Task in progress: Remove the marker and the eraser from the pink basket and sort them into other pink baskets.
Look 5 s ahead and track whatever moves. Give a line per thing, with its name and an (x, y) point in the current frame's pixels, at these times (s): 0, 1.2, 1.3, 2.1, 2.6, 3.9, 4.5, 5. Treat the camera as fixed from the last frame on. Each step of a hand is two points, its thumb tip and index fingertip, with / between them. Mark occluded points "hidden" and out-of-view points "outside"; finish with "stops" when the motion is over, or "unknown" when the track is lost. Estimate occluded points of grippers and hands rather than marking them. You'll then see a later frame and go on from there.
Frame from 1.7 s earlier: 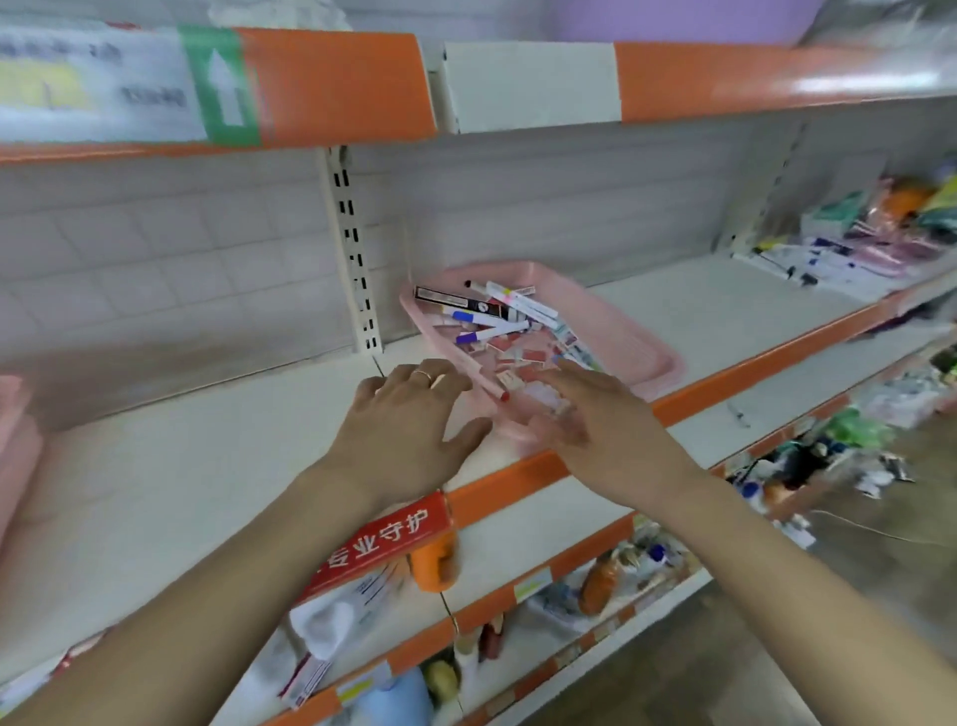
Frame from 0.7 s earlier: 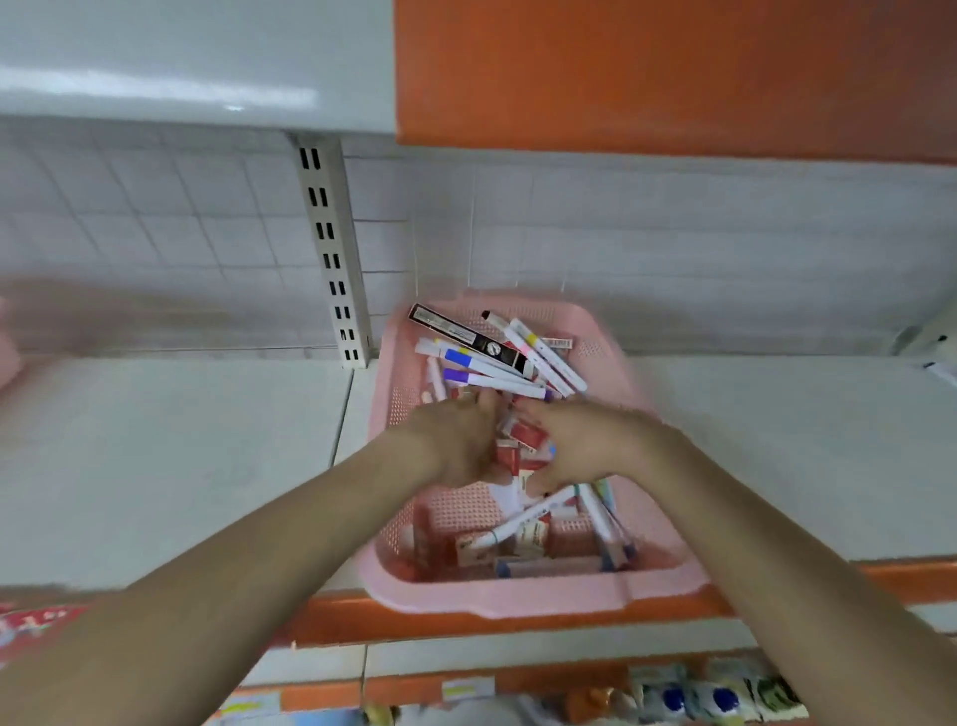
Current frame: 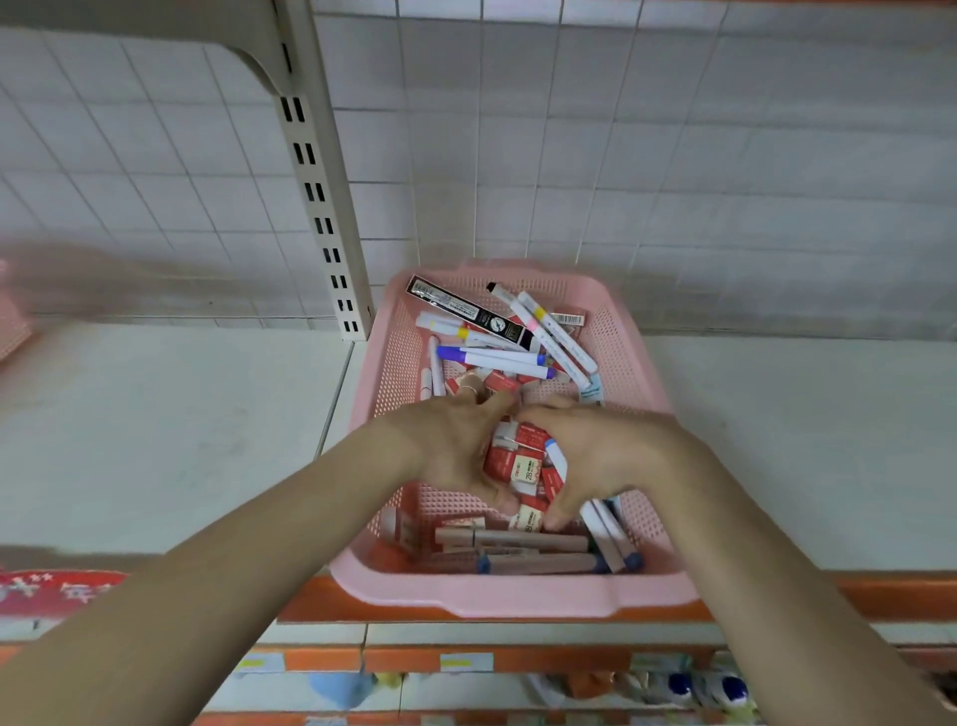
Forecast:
white marker with light blue cap: (559, 461) (571, 482) (570, 479) (558, 438) (560, 383) outside outside outside
slim white marker with pale blue band: hidden (555, 474) (552, 466) (540, 434) (538, 376) outside outside outside
handful of red and white erasers: (516, 457) (516, 434) (509, 435) (510, 422) (491, 386) outside outside outside
left hand: (516, 516)/(521, 391) (511, 468)/(518, 399) (513, 487)/(499, 404) (533, 453)/(522, 434) (524, 382)/(513, 382) outside outside outside
right hand: (548, 531)/(509, 426) (513, 451)/(553, 435) (512, 452)/(546, 432) (535, 442)/(526, 439) (511, 372)/(515, 376) outside outside outside

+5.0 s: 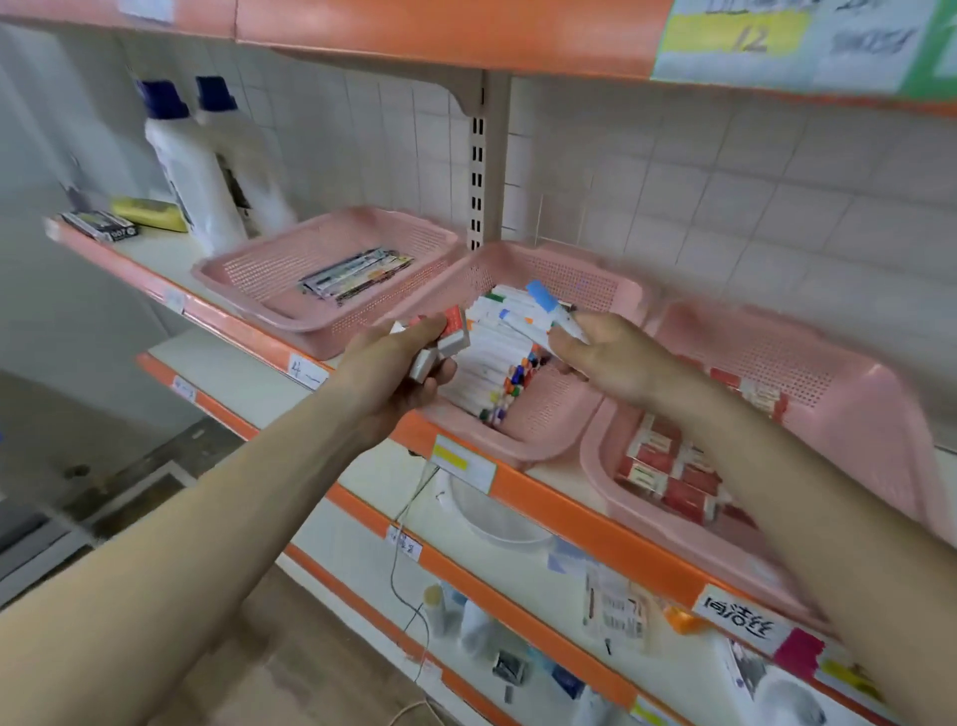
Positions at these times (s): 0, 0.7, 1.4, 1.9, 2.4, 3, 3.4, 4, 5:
white marker with light blue cap: (558, 313) (486, 303) (491, 315) (516, 274) (516, 317) (499, 323) stops
handful of red and white erasers: (438, 343) (422, 266) (440, 274) (454, 250) (456, 262) (456, 260) (465, 271) (579, 340) (643, 385)
left hand: (446, 316)/(441, 332) (433, 251)/(426, 257) (448, 270)/(441, 269) (462, 245)/(458, 245) (465, 258)/(461, 257) (466, 260)/(461, 256) (474, 268)/(471, 268) (601, 334)/(584, 334) (675, 374)/(662, 366)
right hand: (549, 334)/(558, 358) (485, 314)/(495, 320) (484, 320)/(494, 325) (504, 272)/(520, 292) (522, 315)/(524, 310) (511, 304)/(505, 298) (451, 293)/(468, 267) (678, 409)/(685, 386) (650, 409)/(667, 360)

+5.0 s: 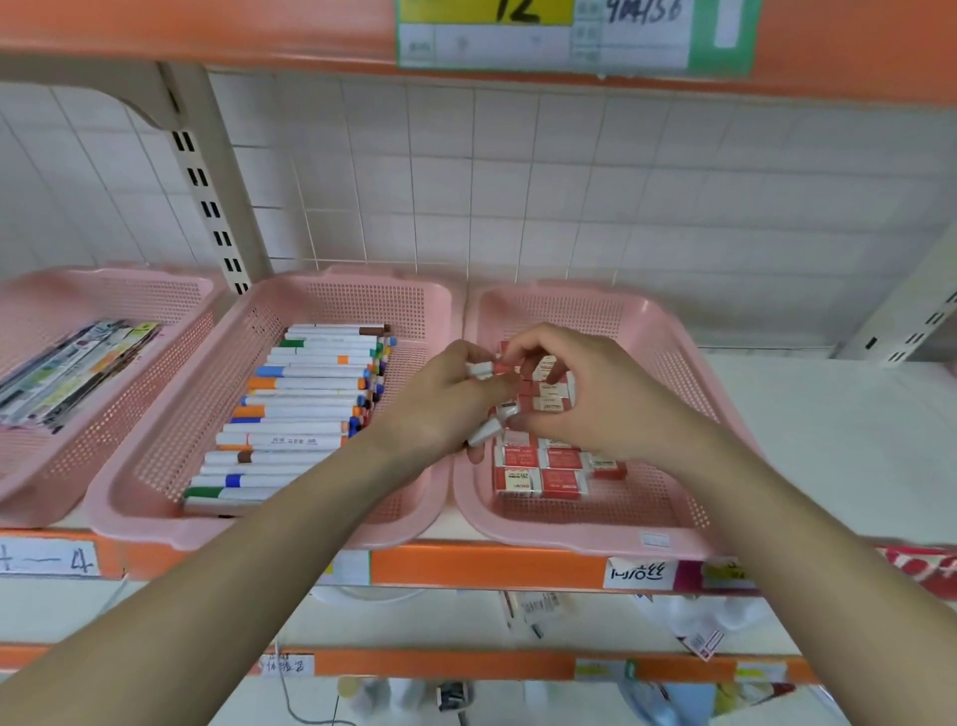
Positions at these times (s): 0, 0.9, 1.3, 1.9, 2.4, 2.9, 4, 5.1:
handful of red and white erasers: (490, 398) (495, 378) (541, 399) (572, 425) (575, 452) (572, 463) (735, 523) hidden
left hand: (516, 377)/(500, 372) (507, 353)/(496, 372) (532, 350)/(526, 376) (556, 450)/(547, 392) (560, 471)/(565, 444) (558, 458)/(556, 441) outside outside
right hand: (506, 423)/(504, 368) (522, 410)/(533, 402) (544, 415)/(548, 390) (619, 427)/(604, 418) (616, 448)/(594, 427) (594, 468)/(604, 448) outside outside

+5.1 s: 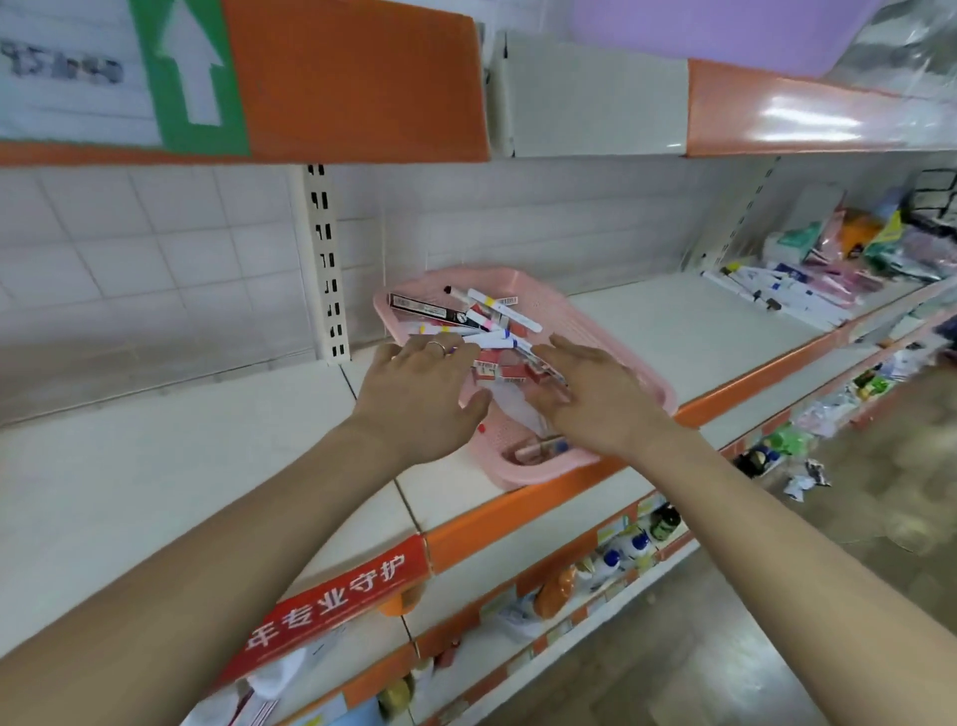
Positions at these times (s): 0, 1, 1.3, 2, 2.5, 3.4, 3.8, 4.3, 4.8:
white marker with purple cap: hidden (479, 339) (483, 342) (491, 321) (514, 281) (518, 267) (432, 283) outside hidden
white marker with dark blue cap: hidden hidden (483, 349) (476, 328) (498, 282) (500, 277) (429, 307) outside hidden
white marker with pink band: hidden hidden hidden (516, 374) (508, 334) (481, 305) (428, 324) outside hidden
red and white eraser: hidden hidden hidden hidden hidden hidden (425, 343) outside hidden
long black refill box: (437, 311) (437, 311) (437, 311) (424, 299) (430, 290) (429, 297) (459, 319) (459, 319) hidden
left hand: (485, 391)/(473, 350) (489, 362)/(458, 355) (511, 380)/(475, 354) (502, 352)/(503, 344) (510, 322)/(489, 323) (481, 277)/(484, 291) (419, 281)/(440, 303) outside unknown
right hand: (530, 386)/(522, 347) (510, 356)/(504, 349) (497, 372)/(498, 351) (503, 353)/(493, 353) (497, 314)/(489, 307) (503, 289)/(493, 299) (428, 315)/(412, 322) outside outside

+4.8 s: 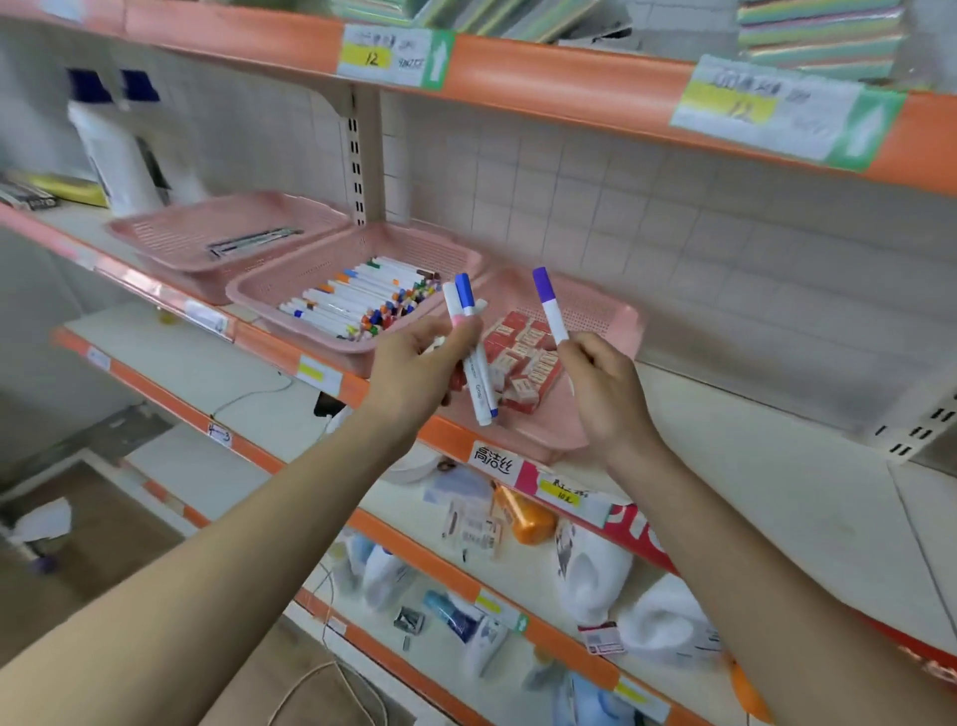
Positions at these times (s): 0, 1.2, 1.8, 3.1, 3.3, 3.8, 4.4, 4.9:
white marker with purple cap: (552, 308) (302, 248) (338, 243) hidden hidden (382, 271) stops
white marker with dark blue cap: (477, 344) (241, 237) (272, 235) (314, 218) (328, 226) (338, 294) stops
white marker with pink band: (467, 355) (257, 255) (288, 252) (329, 238) (327, 238) (325, 235) (327, 235) (368, 290)
plain white marker: (477, 307) (233, 204) (271, 206) (317, 193) (312, 196) (307, 195) (307, 193) (297, 194)
red and white eraser: hidden hidden (250, 248) hidden hidden (292, 234) (288, 228) (284, 223)
left hand: (475, 314)/(481, 347) (228, 207)/(235, 234) (268, 210)/(269, 225) (315, 203)/(313, 209) (310, 198)/(311, 216) (301, 194)/(306, 219) (311, 196)/(303, 212) (288, 187)/(297, 214)
right hand: (565, 340)/(550, 362) (299, 256)/(289, 255) (343, 260)/(344, 251) (312, 229)/(310, 225) (324, 239)/(319, 232) (347, 293)/(353, 290) (305, 247)/(297, 235) (365, 287)/(368, 283)

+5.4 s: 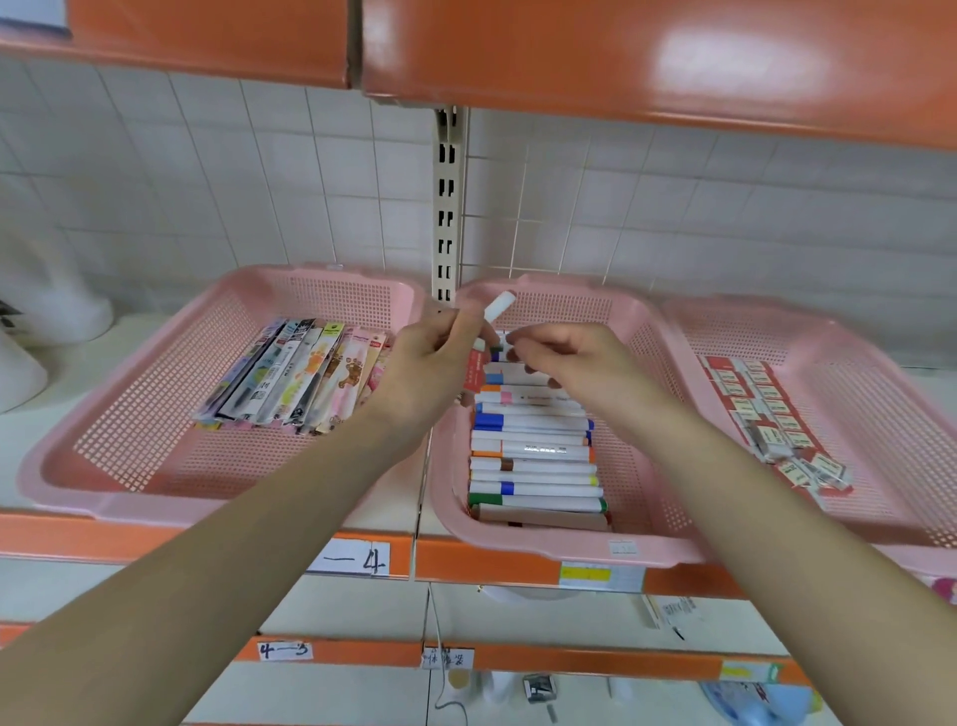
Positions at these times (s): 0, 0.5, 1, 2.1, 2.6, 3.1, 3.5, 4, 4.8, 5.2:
plain white marker: (493, 310) (537, 317) (513, 419) hidden hidden hidden hidden hidden hidden hidden
red and white eraser: (476, 368) (484, 393) (447, 375) (700, 385) (823, 390) (848, 375) (789, 387) (784, 401) hidden hidden
red and white eraser: hidden hidden hidden (675, 404) (758, 382) (798, 390) (764, 391) hidden hidden hidden
left hand: (476, 300)/(498, 345) (496, 326)/(518, 369) (451, 304)/(472, 359) (670, 401)/(663, 372) (771, 400)/(770, 377) (808, 402)/(807, 385) (768, 390)/(757, 375) (754, 409)/(748, 406) outside outside
right hand: (515, 342)/(500, 334) (549, 311)/(534, 317) (520, 421)/(510, 407) (693, 414)/(703, 366) (812, 411)/(823, 372) (842, 395)/(840, 370) (793, 405)/(789, 389) (794, 414)/(781, 403) outside outside

